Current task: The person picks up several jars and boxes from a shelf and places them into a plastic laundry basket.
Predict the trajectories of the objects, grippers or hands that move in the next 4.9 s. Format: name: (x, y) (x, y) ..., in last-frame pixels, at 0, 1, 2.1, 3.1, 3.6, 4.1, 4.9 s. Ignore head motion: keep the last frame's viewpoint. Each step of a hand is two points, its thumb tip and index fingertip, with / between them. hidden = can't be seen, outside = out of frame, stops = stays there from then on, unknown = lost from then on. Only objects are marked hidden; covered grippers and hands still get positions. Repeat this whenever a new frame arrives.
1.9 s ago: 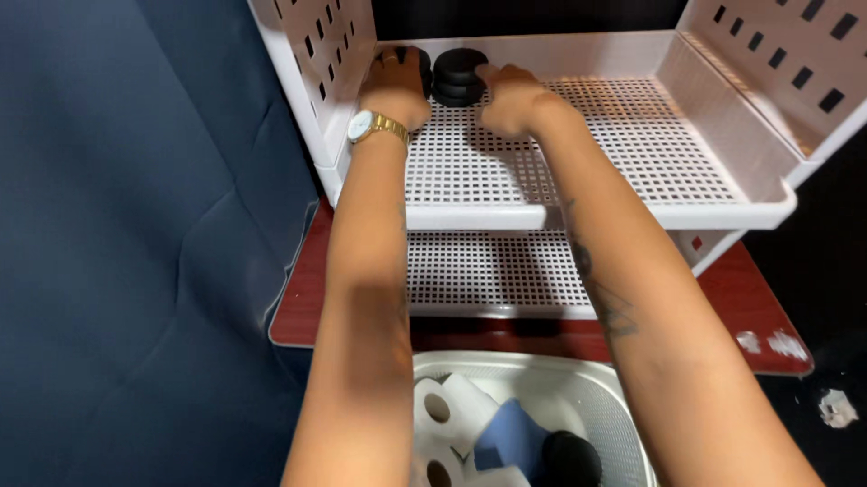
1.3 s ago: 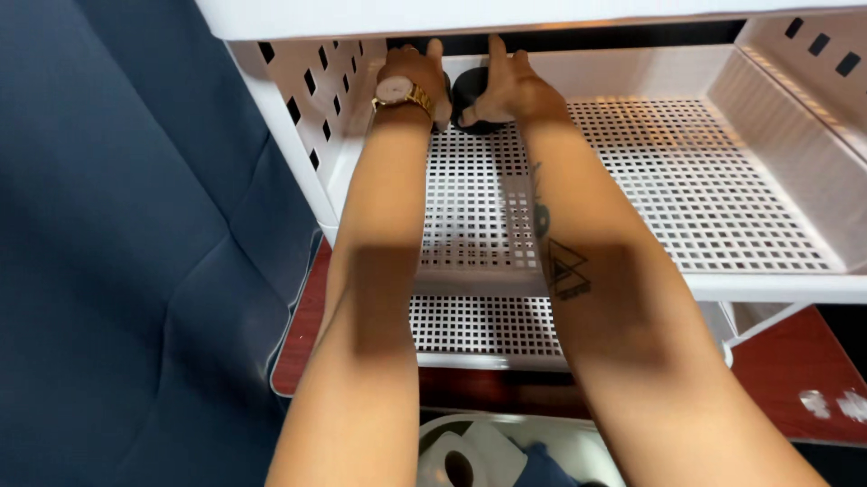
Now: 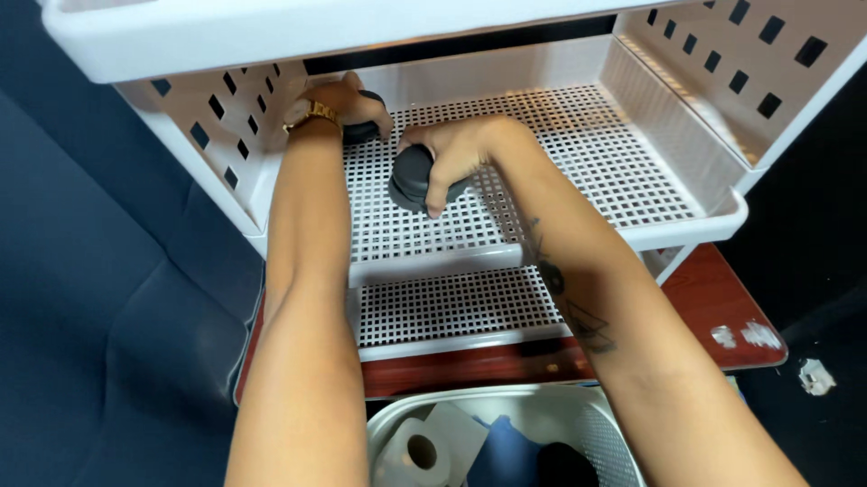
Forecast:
black round stone disc: (417, 166) (428, 218) (540, 395) (562, 476) (565, 482) outside outside
black round stone disc: (413, 188) (434, 239) hidden hidden hidden hidden hidden
black round stone disc: (360, 110) (329, 250) hidden hidden hidden hidden hidden
black round stone disc: (360, 130) (331, 270) hidden hidden hidden hidden hidden
black round stone disc: (412, 202) (437, 249) hidden hidden hidden hidden hidden
black round stone disc: (360, 139) (331, 294) hidden hidden hidden hidden hidden
left hand: (387, 135)/(358, 99) (395, 254)/(380, 220) unknown
right hand: (436, 214)/(405, 163) (413, 234)/(429, 167) (579, 388)/(597, 377) (539, 437)/(558, 458) (542, 443)/(567, 458) outside outside

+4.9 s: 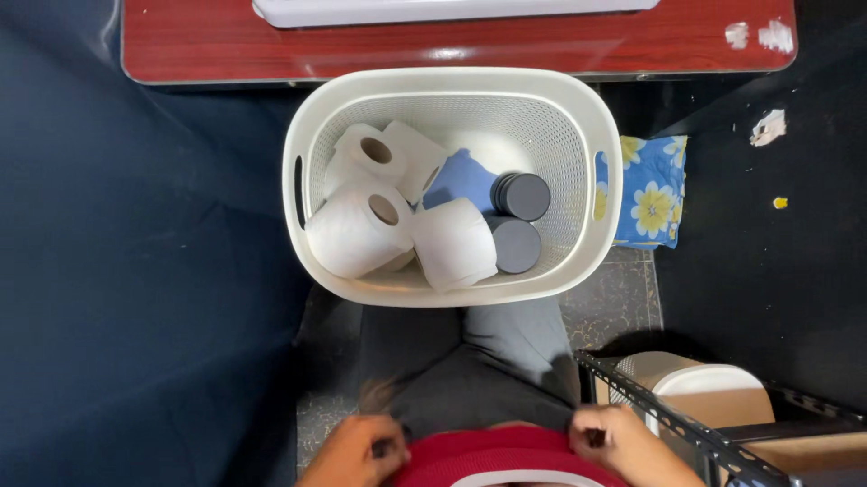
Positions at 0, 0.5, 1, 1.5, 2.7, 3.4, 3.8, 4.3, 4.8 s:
black round stone disc: hidden hidden hidden hidden outside outside (530, 50) (517, 152) (510, 182)

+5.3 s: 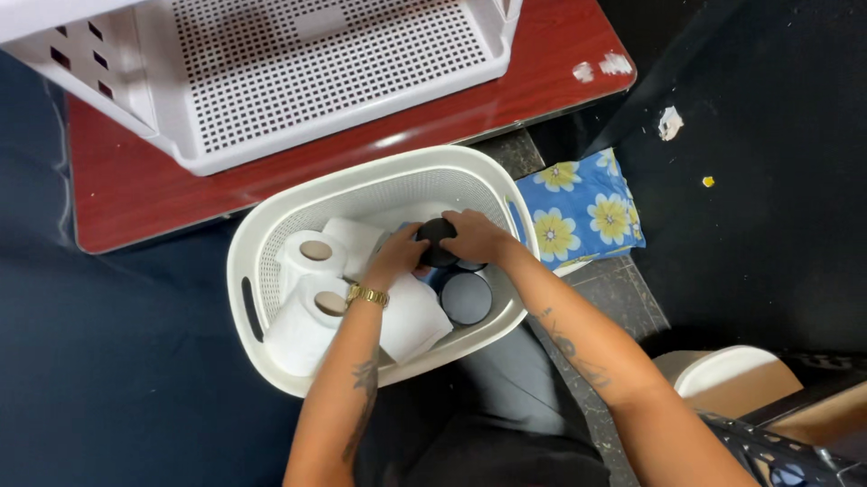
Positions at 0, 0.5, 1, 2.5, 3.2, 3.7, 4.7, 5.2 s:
black round stone disc: (436, 241) (443, 241) (462, 247) stops
black round stone disc: outside outside outside outside outside outside (415, 234) (411, 234)
left hand: (436, 242)/(430, 226) (431, 248)/(428, 233) (441, 264)/(444, 227) (404, 196)/(401, 171) outside outside (410, 227)/(402, 212) (400, 234)/(404, 235)
right hand: (435, 239)/(442, 214) (457, 232)/(450, 214) (470, 244)/(474, 230) (411, 227)/(413, 203) outside outside (424, 227)/(421, 208) (420, 223)/(414, 210)

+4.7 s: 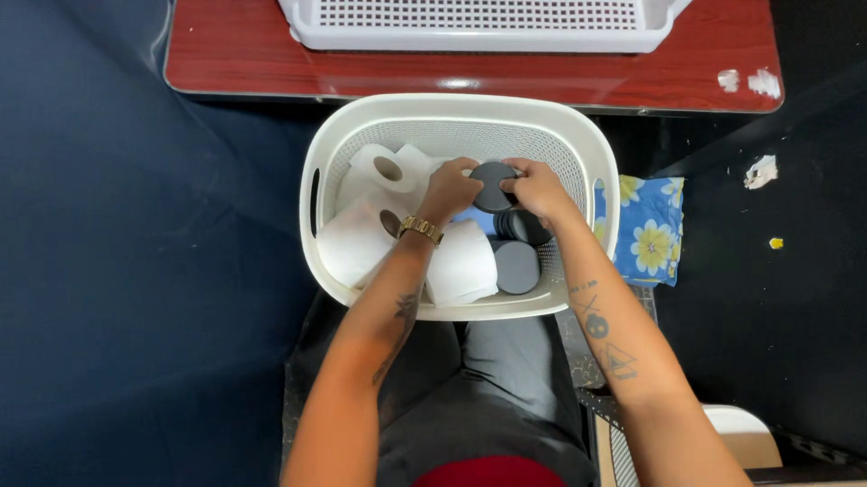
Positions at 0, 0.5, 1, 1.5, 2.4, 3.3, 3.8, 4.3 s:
black round stone disc: (493, 187) (487, 185) (540, 221) (538, 225) (547, 235) stops
left hand: (480, 180)/(475, 163) (464, 184)/(466, 187) (505, 222)/(516, 208) (504, 216)/(511, 207) (500, 153)/(511, 142) outside outside outside
right hand: (501, 184)/(502, 164) (499, 177)/(494, 164) (541, 187)/(546, 190) (519, 196)/(518, 199) (510, 163)/(512, 147) outside outside outside

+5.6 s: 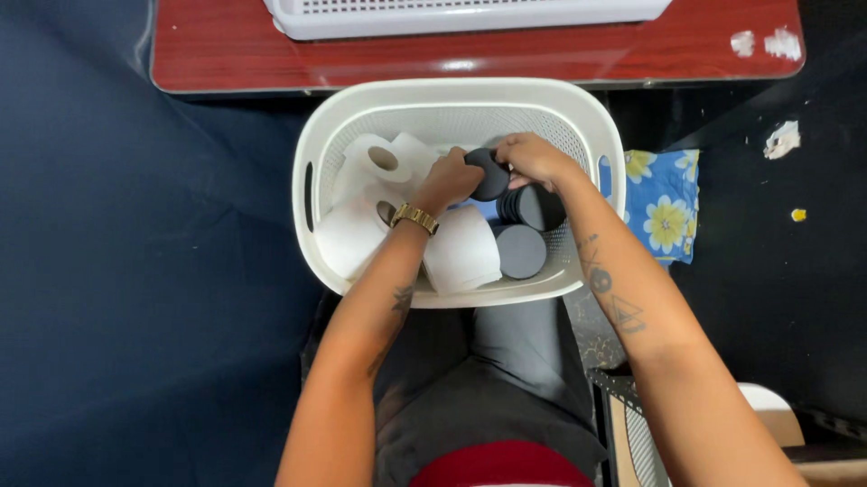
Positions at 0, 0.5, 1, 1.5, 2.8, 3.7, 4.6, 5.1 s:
black round stone disc: (485, 174) (532, 189) (546, 210) (546, 209) (505, 133) (511, 137) (501, 129) (341, 362)
left hand: (479, 174)/(464, 161) (501, 191)/(501, 174) (511, 201)/(525, 195) (505, 203)/(524, 201) (500, 134)/(507, 101) (491, 127)/(505, 104) (479, 118)/(490, 97) (480, 125)/(491, 109)
right hand: (495, 156)/(494, 154) (513, 148)/(525, 159) (529, 184)/(532, 183) (524, 178)/(529, 178) (520, 165)/(516, 88) (495, 146)/(508, 113) (481, 159)/(510, 84) (340, 396)/(319, 341)

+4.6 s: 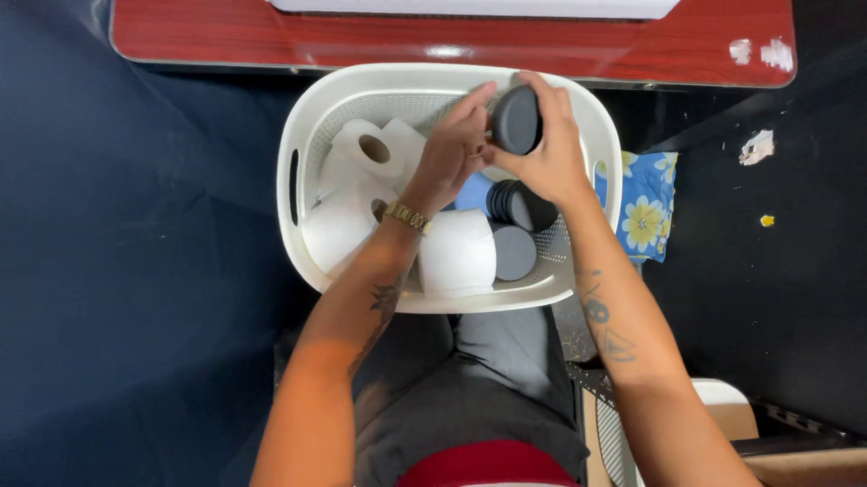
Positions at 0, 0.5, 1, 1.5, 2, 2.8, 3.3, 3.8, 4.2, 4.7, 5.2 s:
black round stone disc: (516, 120) (343, 364) (350, 350) (347, 334) (366, 281) (349, 404) (547, 185) (549, 197) (556, 204) stops
left hand: (485, 107)/(495, 85) (485, 114)/(493, 98) (491, 116)/(503, 97) (495, 129)/(507, 108) (498, 143)/(506, 126) (501, 146)/(508, 130) (494, 155)/(493, 139) (505, 168)/(507, 158) (506, 124)/(509, 116) outside outside
right hand: (487, 151)/(523, 73) (336, 399)/(315, 341) (346, 364)/(331, 311) (340, 342)/(321, 296) (348, 279)/(341, 244) (334, 408)/(311, 369) (525, 196)/(534, 157) (521, 219)/(542, 178) (494, 153)/(516, 115) outside outside

